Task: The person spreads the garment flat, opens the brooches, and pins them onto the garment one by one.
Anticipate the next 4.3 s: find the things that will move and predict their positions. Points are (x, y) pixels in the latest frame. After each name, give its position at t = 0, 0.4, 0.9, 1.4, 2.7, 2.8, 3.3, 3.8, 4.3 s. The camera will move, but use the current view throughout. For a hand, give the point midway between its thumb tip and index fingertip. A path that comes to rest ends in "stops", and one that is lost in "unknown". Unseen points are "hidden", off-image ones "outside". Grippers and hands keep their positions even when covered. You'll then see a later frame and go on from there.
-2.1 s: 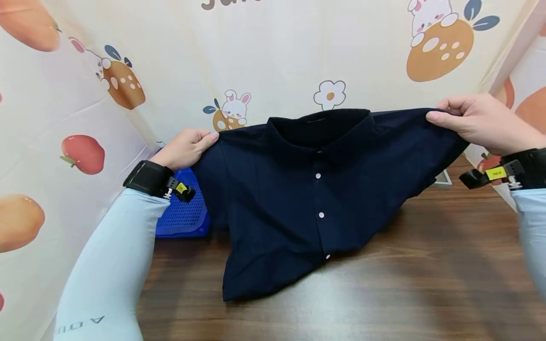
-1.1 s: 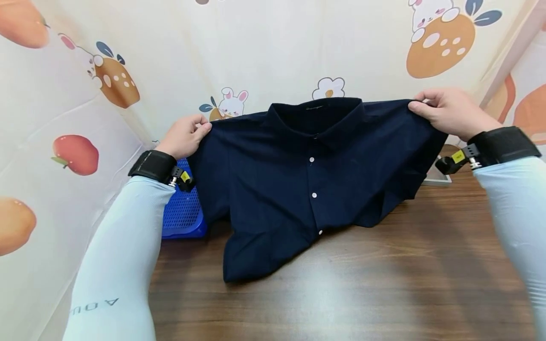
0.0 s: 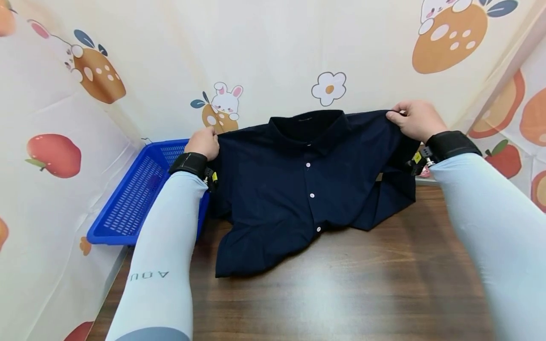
left hand: (215, 136) (218, 142) (224, 141) (238, 157) (268, 180) unknown
right hand: (392, 113) (383, 120) (378, 134) (375, 143) (345, 173) (345, 173) (348, 166) (360, 184) (354, 221)

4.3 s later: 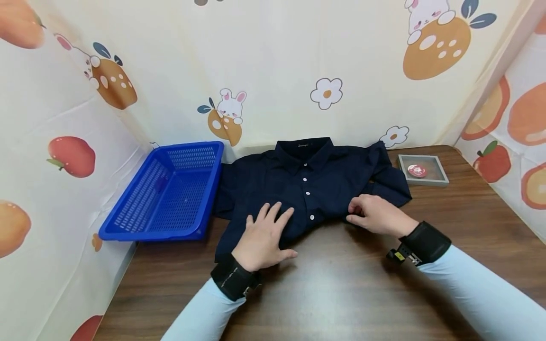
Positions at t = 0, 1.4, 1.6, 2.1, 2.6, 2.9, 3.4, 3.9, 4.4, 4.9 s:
left hand: (295, 232) (290, 206) stops
right hand: (352, 217) (354, 213) (364, 213) (370, 202) (361, 212) (377, 220) (383, 215) (406, 222) (419, 224) (402, 218)

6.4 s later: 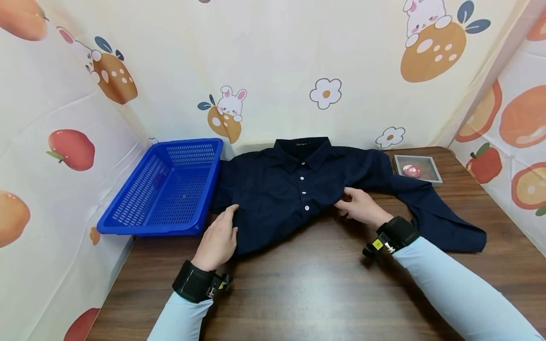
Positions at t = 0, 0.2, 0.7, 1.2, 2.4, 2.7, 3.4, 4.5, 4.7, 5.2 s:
navy button-up shirt: (305, 199) (304, 198) (305, 198) (304, 198) (300, 200) (306, 205) (303, 212) stops
left hand: (237, 217) (238, 212) (239, 216) (236, 241) (230, 207) (239, 218) (241, 230) (243, 233) stops
right hand: (336, 202) (331, 194) (319, 205) (316, 209) (344, 189) (354, 194) (353, 209) (363, 246) (373, 250) (380, 253)

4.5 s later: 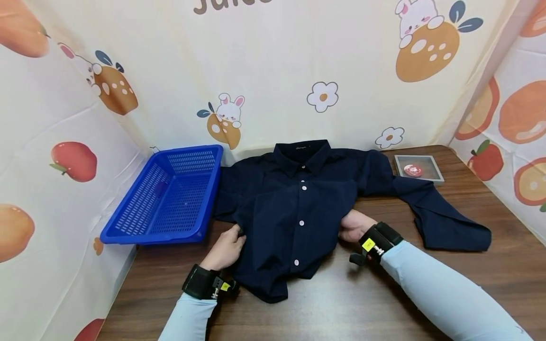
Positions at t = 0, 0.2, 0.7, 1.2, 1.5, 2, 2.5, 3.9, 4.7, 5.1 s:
navy button-up shirt: (302, 218) (301, 218) (304, 218) (306, 219) (310, 221) (309, 228) stops
left hand: (244, 238) (245, 238) (248, 239) (247, 242) (249, 240) (247, 242) (244, 262) (248, 221) (233, 231) (234, 267)
right hand: (366, 247) (375, 251) (382, 254) unknown

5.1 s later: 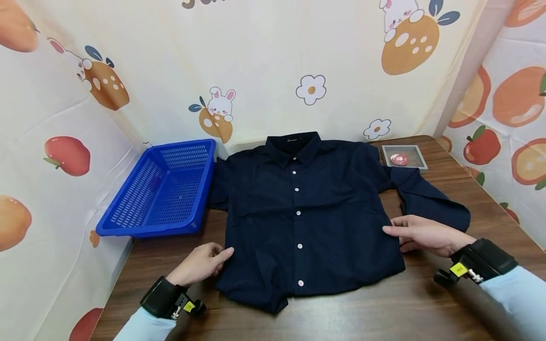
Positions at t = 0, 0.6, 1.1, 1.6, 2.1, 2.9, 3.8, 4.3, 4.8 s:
navy button-up shirt: (299, 218) (298, 220) (298, 220) (298, 226) (298, 234) stops
left hand: (228, 255) (234, 262) (228, 241) (225, 247) (228, 276) (229, 258) (293, 208) (323, 207) (329, 206)
right hand: (388, 234) (393, 250) (388, 224) (388, 224) (386, 241) (398, 248) (364, 202) (354, 188) (391, 168)

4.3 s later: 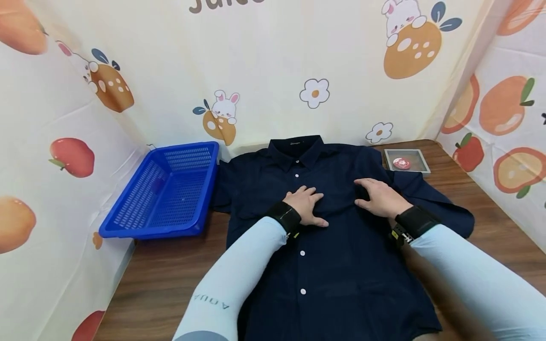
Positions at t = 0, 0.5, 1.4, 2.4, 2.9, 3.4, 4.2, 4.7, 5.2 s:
right hand: (357, 192) (394, 172) (429, 188) (432, 179) (449, 177) (451, 175) (437, 189) unknown

